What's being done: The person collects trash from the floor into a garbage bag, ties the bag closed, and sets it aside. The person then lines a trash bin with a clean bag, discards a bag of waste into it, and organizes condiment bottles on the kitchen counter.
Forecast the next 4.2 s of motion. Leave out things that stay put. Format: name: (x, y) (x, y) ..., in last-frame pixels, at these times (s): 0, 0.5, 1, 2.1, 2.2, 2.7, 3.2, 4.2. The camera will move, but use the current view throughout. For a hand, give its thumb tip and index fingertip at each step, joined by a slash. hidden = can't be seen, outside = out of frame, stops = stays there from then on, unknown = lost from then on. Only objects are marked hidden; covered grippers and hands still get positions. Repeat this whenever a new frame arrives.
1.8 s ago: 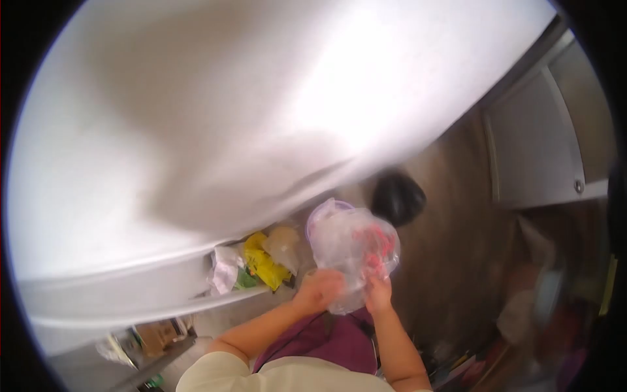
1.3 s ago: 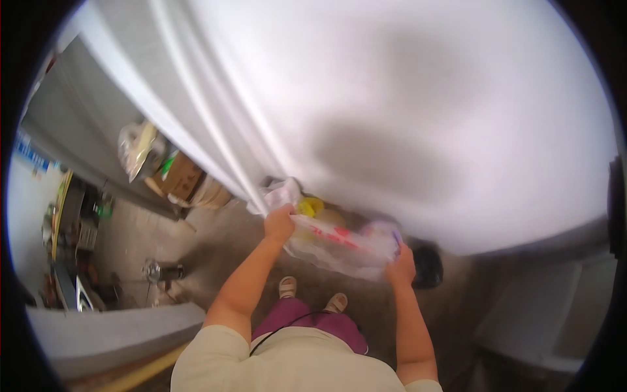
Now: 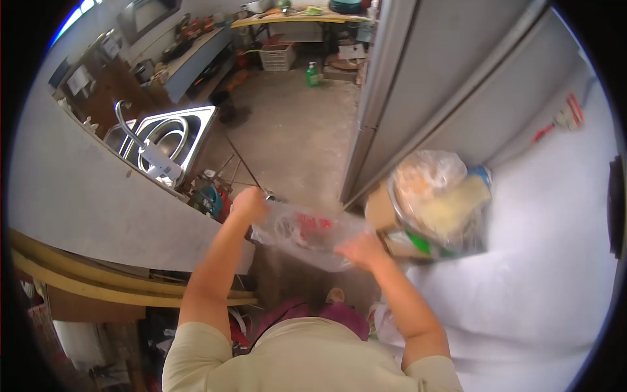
clear plastic bag with red print: (309, 233) (295, 176) (275, 95) (254, 71) (244, 66) (219, 61) (207, 70) (217, 95)
left hand: (267, 204)/(262, 198) (262, 189)/(266, 183) (256, 116)/(257, 109) (235, 72)/(236, 76) (228, 68)/(228, 72) (206, 72)/(208, 73) (198, 81)/(199, 82) (214, 103)/(217, 103)
right hand: (336, 252)/(348, 249) (317, 179)/(319, 174) (304, 102)/(303, 98) (263, 60)/(266, 62) (252, 57)/(254, 58) (229, 53)/(230, 52) (212, 62)/(212, 62) (219, 87)/(218, 86)

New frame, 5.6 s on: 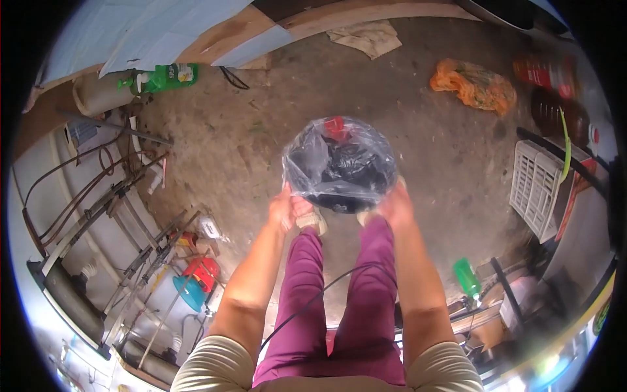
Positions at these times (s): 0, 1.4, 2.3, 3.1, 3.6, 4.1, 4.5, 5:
clear plastic bag with red print: (339, 164) (354, 164) (372, 157) (376, 130) stops
orange plastic bag: (474, 85) (474, 85) (474, 85) (474, 85) (423, 201) (411, 215) (390, 194) (387, 133)
left hand: (286, 184)/(297, 189) (309, 188)/(319, 184) (282, 173)/(286, 168) (295, 161)/(282, 136) (428, 206)/(437, 182) (423, 190)/(426, 170) (345, 169)/(345, 166) (570, 192)/(528, 156)
right hand: (392, 184)/(388, 184) (385, 186)/(382, 180) (397, 165)/(405, 149) (432, 100)/(435, 92) (453, 232)/(467, 228) (479, 246)/(477, 233) (497, 239)/(514, 219) (502, 232)/(572, 154)

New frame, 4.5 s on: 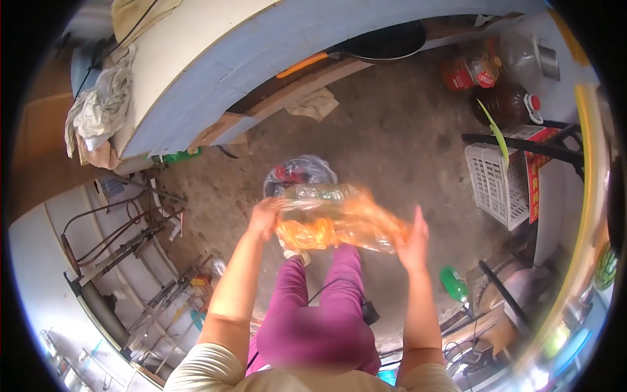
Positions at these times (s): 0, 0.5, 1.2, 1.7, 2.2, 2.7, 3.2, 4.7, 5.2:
orange plastic bag: (335, 218) (296, 180) (314, 207) (304, 242) (299, 252) (345, 212) (350, 300) outside outside
left hand: (282, 203)/(284, 201) (270, 181)/(276, 176) (261, 242)/(263, 230) (248, 243)/(245, 233) (259, 235)/(269, 235) (293, 273)/(299, 246) (344, 346)/(351, 330) outside outside
right hand: (398, 227)/(413, 209) (326, 208)/(357, 152) (362, 246)/(360, 234) (358, 235)/(363, 226) (323, 239)/(327, 226) (330, 262)/(338, 246) (363, 353)/(402, 339) outside outside

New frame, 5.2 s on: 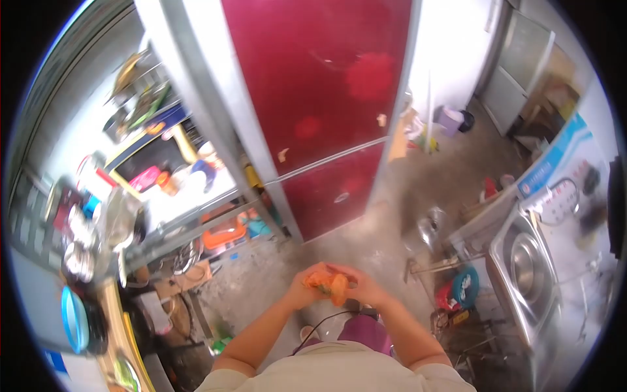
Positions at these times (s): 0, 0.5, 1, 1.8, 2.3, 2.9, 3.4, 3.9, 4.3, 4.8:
orange plastic bag: (328, 284) (441, 214) (455, 146) (474, 108) (476, 102) (467, 102) (452, 115) (449, 126) (453, 116) (453, 116)
left hand: (330, 294)/(332, 277) (442, 218)/(451, 210) (460, 141)/(461, 140) (472, 107)/(476, 100) (465, 98)/(461, 95) (456, 94)/(453, 93) (456, 101)/(453, 102) (457, 104)/(455, 105) (461, 94)/(460, 94) (462, 87)/(460, 86)
right hand: (337, 293)/(332, 266) (446, 220)/(440, 204) (460, 153)/(461, 148) (475, 110)/(479, 111) (478, 103)/(481, 102) (469, 104)/(470, 101) (453, 116)/(451, 115) (449, 126)/(448, 126) (457, 104)/(457, 105) (466, 95)/(464, 95)

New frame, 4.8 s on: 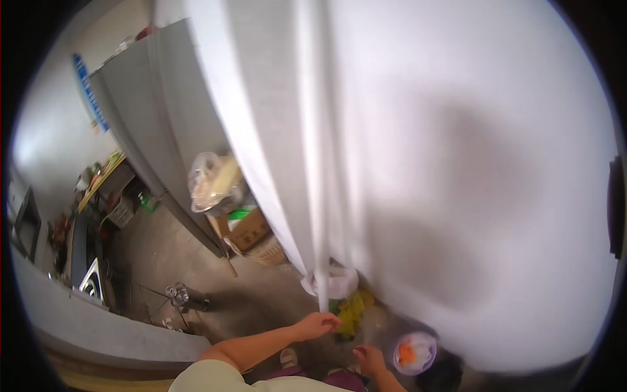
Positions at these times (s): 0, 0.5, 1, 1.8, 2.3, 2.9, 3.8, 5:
left hand: (329, 327)/(338, 322) (206, 304)/(205, 284) (139, 265)/(149, 257) (118, 247)/(117, 247) (98, 247)/(97, 246) (90, 244)/(90, 247) (91, 220)/(91, 222) (87, 195)/(87, 195)
right hand: (353, 352)/(356, 347) (204, 273)/(194, 275) (169, 267)/(167, 254) (163, 234)/(159, 230) (129, 234)/(123, 230) (117, 226)/(114, 225) (116, 205)/(116, 206) (101, 185)/(102, 185)

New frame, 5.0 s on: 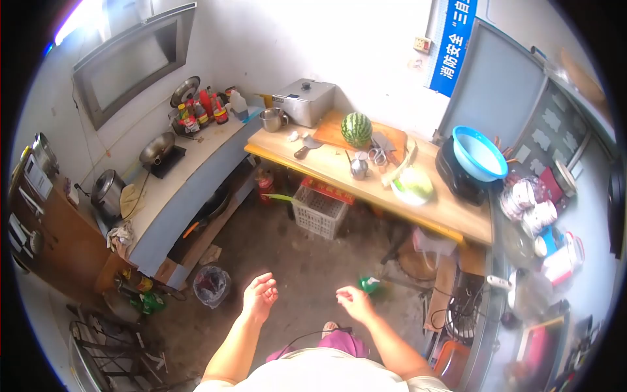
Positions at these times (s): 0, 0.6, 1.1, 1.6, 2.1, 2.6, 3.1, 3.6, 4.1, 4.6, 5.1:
small steel oil pot with spout: (359, 169) (359, 169) (359, 169) (338, 160) (247, 145) (219, 134) (227, 119) stops
left hand: (269, 285)/(269, 276) (308, 196)/(311, 190) (344, 166)/(337, 164) (328, 156)/(327, 155) (234, 153)/(234, 151) (200, 149)/(200, 150) (197, 138)/(198, 138) (207, 130)/(209, 130) (215, 122)/(218, 122) stops
right hand: (339, 297)/(339, 292) (354, 200)/(361, 190) (367, 175)/(372, 173) (346, 164)/(346, 170) (252, 149)/(253, 154) (221, 138)/(221, 142) (225, 123)/(224, 127) (227, 127)/(226, 131) (234, 99)/(239, 94) (243, 92)/(247, 92) (244, 88)/(248, 87)

